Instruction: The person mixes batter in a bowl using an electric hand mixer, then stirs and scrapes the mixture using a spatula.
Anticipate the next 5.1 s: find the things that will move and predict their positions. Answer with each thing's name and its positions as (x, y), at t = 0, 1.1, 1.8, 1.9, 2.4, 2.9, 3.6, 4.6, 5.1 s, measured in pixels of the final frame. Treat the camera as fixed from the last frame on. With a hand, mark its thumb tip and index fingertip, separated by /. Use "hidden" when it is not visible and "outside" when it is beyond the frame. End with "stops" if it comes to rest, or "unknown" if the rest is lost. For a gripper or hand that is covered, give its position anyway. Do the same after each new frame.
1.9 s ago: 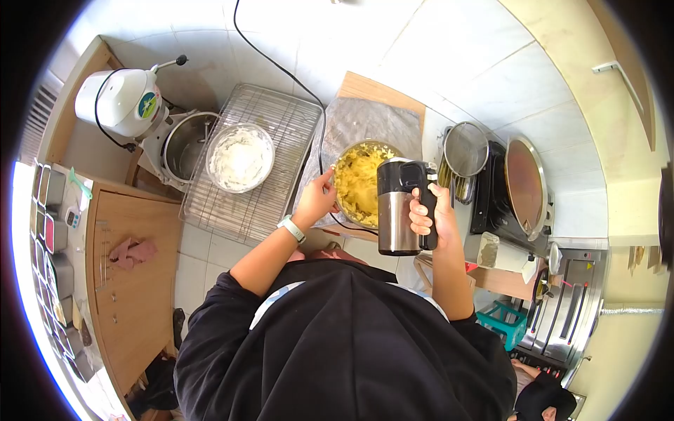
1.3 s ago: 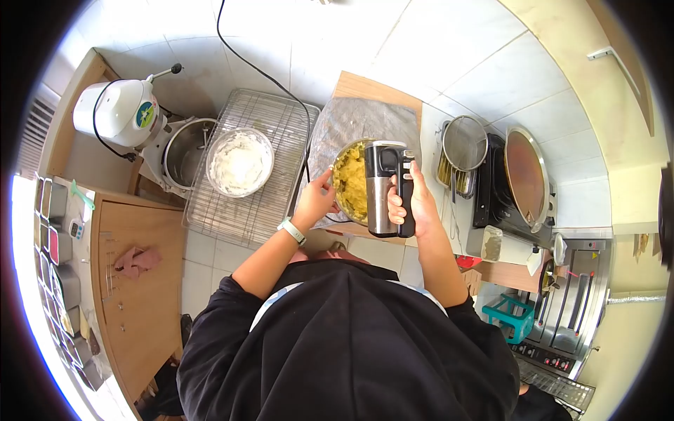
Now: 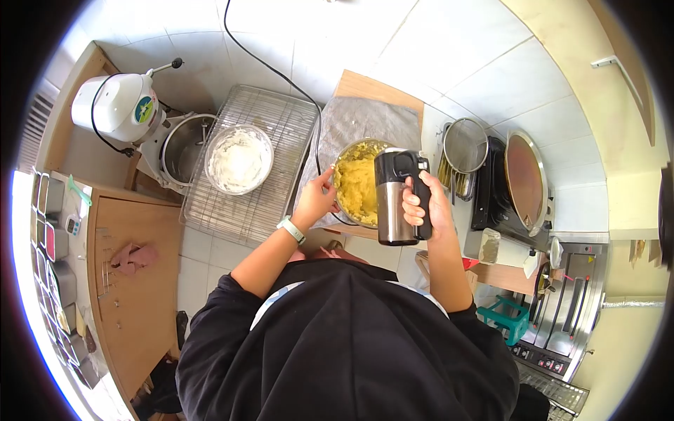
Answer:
black and silver electric hand mixer: (399, 194) (396, 186) (397, 192) (397, 195) (397, 190) (385, 195) (386, 196) (394, 206) (388, 202)
right hand: (427, 173)/(412, 182) (424, 169)/(408, 179) (426, 175)/(411, 184) (430, 176)/(414, 187) (426, 171)/(410, 181) (424, 174)/(408, 185) (418, 176)/(402, 187) (425, 188)/(408, 199) (420, 186)/(403, 194)

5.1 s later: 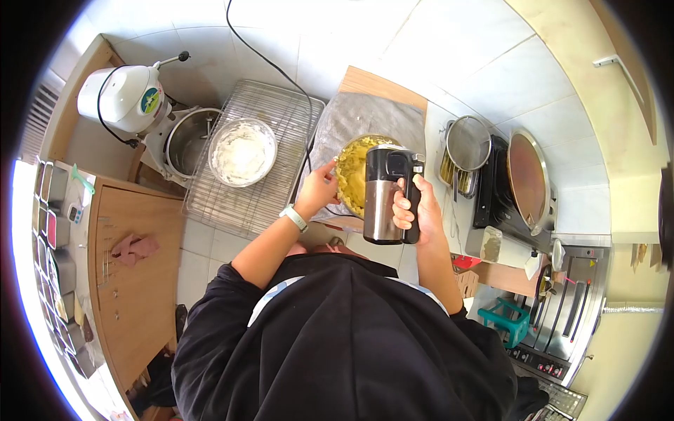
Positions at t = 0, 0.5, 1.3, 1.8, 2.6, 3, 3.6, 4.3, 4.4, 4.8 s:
black and silver electric hand mixer: (389, 192) (389, 196) (416, 192) (421, 201) (424, 214) (450, 214) (395, 90) (363, 99) (366, 98) (371, 94)
left hand: (336, 181)/(335, 164) (335, 180)/(335, 163) (354, 177)/(348, 157) (330, 186)/(352, 147) (346, 184)/(357, 147) (347, 173)/(348, 140) (241, 121)/(232, 101) (173, 185)/(168, 178) (176, 182)/(172, 174) (179, 188)/(176, 179)
right hand: (421, 176)/(404, 184) (422, 181)/(402, 192) (454, 178)/(438, 186) (456, 191)/(439, 198) (437, 215)/(440, 219) (483, 221)/(476, 223) (329, 83)/(350, 73) (344, 70)/(339, 81) stops

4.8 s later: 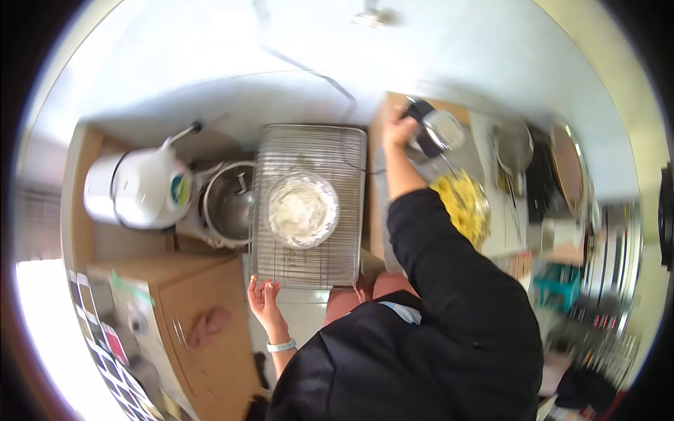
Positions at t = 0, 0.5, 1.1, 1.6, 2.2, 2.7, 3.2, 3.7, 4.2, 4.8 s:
orange spatula: hidden outside outside outside outside outside (347, 408) (446, 352) (456, 292) (497, 256)
left hand: (268, 286)/(257, 275) (263, 337)/(251, 331) (292, 382)/(281, 380) outside outside outside outside (442, 344)/(439, 377) (416, 276)/(406, 254) (484, 272)/(502, 246)
right hand: (394, 103)/(397, 118) (403, 106)/(414, 116) (377, 125)/(397, 125) (315, 307)/(305, 299) (284, 329)/(283, 316) outside/(236, 418) outside (458, 365)/(454, 375) (472, 294)/(466, 306) (516, 265)/(510, 259)

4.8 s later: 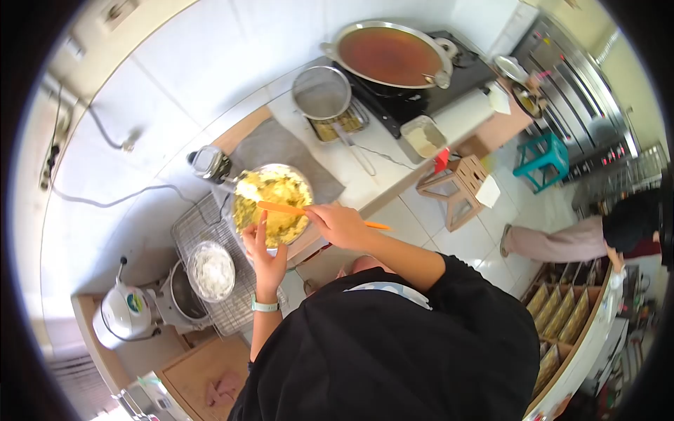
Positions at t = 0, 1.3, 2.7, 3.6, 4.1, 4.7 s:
steel mixing bowl of yellow batter: (272, 205) (273, 206) (280, 202) (284, 201) (284, 200) (280, 196)
orange spatula: (316, 215) (334, 197) (286, 160) (309, 178) (293, 247) (276, 221)
left hand: (281, 246)/(265, 215) (282, 229)/(261, 215) (247, 247)/(244, 238) (259, 246)/(246, 237) (262, 254)/(249, 239) (255, 246)/(246, 235)
right hand: (312, 215)/(311, 212) (338, 195)/(334, 207) (289, 165)/(282, 163) (310, 187)/(311, 184) (287, 252)/(287, 254) (273, 217)/(265, 222)

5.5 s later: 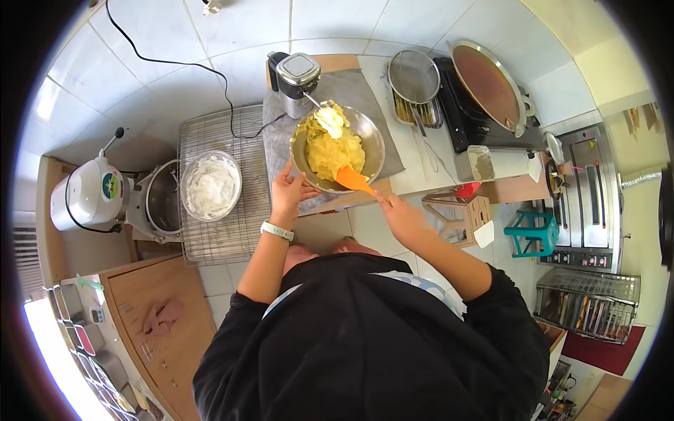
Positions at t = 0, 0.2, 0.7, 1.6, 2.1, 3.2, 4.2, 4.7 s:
orange spatula: (379, 196) (398, 201) (394, 171) (388, 173) (404, 136) (395, 155) (385, 146) (336, 185)
left hand: (304, 173)/(297, 160) (303, 173)/(295, 160) (307, 177)/(297, 161) (318, 182)/(308, 171) (308, 184)/(300, 170) (297, 173)/(296, 161) stops
right hand: (394, 215)/(379, 192) (416, 217)/(398, 197) (401, 169)/(401, 174) (409, 190)/(391, 171) (418, 140)/(399, 135) (403, 161)/(398, 164) (394, 152)/(391, 151) (335, 181)/(326, 183)

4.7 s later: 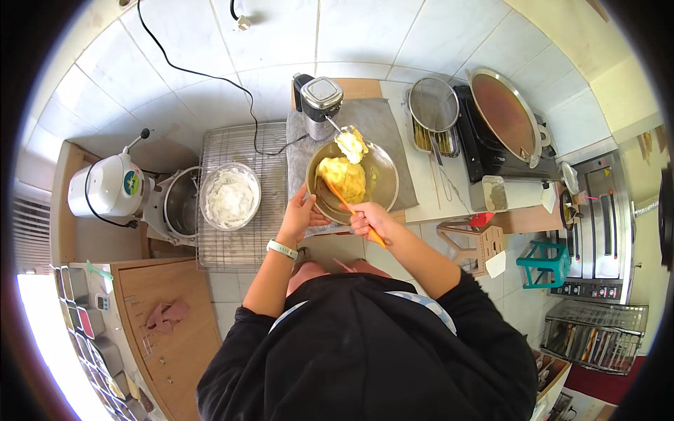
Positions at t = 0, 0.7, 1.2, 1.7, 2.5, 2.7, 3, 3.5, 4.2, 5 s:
steel mixing bowl of yellow batter: (352, 182) (357, 180) (358, 181) (356, 182) (357, 178) (357, 178) (357, 178) (357, 176) (358, 181) (317, 183)
orange spatula: (351, 208) (417, 225) (418, 231) (426, 189) (407, 213) (415, 213) (423, 154) (403, 212) (429, 214) (246, 221)
left hand: (314, 197)/(313, 182) (315, 197)/(312, 184) (317, 197)/(314, 184) (316, 198)/(314, 185) (291, 184)/(291, 184) (284, 145)/(283, 140) (314, 73)/(310, 62) (306, 171)/(305, 167) (314, 178)/(308, 172) (224, 297)/(229, 298)
right hand: (350, 205)/(341, 206) (422, 233)/(413, 226) (429, 254)/(422, 230) (434, 205)/(427, 191) (424, 233)/(418, 217) (430, 234)/(426, 221) (441, 173)/(438, 162) (411, 233)/(409, 218) (439, 230)/(426, 214) (265, 233)/(264, 235)

